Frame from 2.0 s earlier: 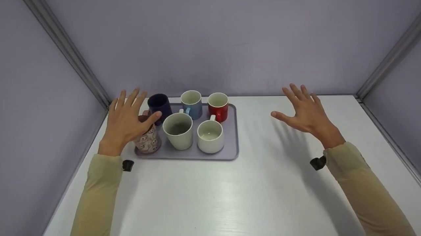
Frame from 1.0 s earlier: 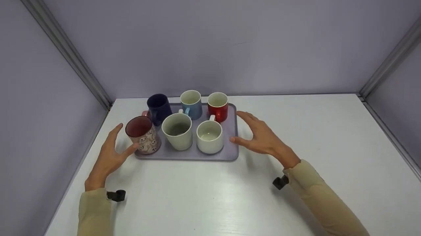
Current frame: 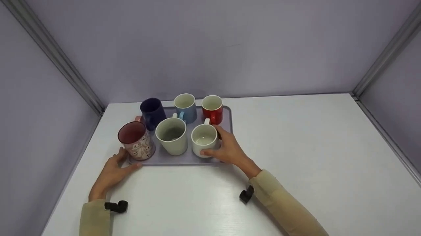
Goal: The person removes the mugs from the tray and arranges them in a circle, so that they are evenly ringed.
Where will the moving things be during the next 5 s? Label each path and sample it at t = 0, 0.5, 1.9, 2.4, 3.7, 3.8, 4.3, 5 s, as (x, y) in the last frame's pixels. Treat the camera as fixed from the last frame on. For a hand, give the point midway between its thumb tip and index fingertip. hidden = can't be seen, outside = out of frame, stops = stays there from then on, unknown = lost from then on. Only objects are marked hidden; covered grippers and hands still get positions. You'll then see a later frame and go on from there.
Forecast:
short white mug: hidden (205, 141) (258, 109) (279, 109) (290, 114) stops

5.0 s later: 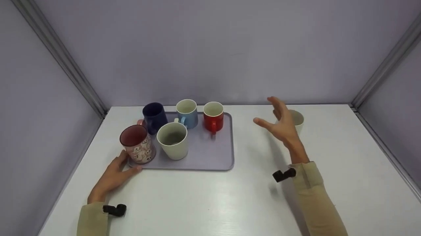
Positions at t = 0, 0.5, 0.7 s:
right hand: (263, 108) (217, 119) (207, 122)

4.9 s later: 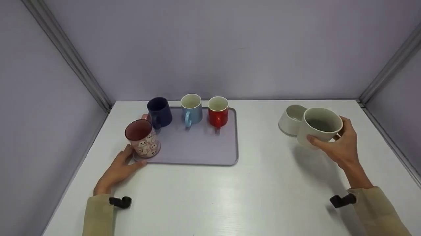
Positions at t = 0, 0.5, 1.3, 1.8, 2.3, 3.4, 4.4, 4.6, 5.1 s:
right hand: (318, 127) (323, 132) (320, 133) (319, 132) (319, 131) (240, 118) (154, 135) (148, 136) (142, 135)

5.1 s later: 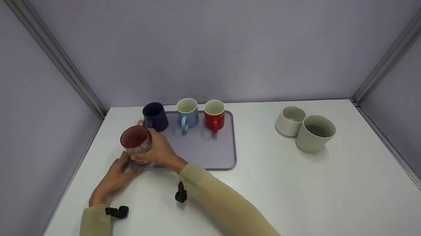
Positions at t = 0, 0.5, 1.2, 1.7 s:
pink patterned mug: (138, 144) (137, 144) (154, 140) (189, 141)
right hand: (138, 142) (138, 144) (154, 140) (186, 142)

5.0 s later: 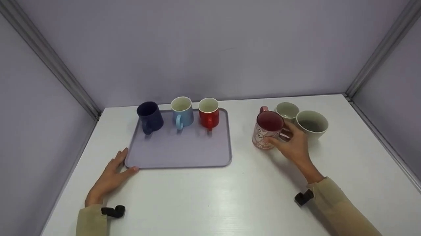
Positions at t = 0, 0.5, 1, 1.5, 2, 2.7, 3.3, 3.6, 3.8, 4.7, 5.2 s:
right hand: (272, 128) (272, 125) (273, 124) (272, 123) (272, 116) (224, 119) (209, 123) (206, 124) (207, 123) (212, 124) (220, 129)

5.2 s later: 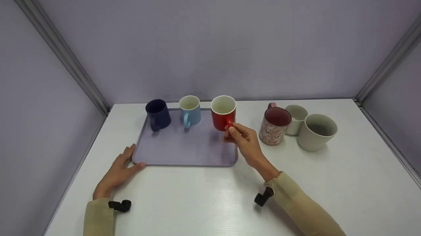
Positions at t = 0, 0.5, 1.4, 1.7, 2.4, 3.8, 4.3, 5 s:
red mug with white interior: (224, 113) (241, 118) (297, 138) (306, 147) (311, 156) stops
right hand: (227, 129) (253, 134) (315, 156) (324, 163) (328, 170) (327, 170) (326, 169) (328, 146)

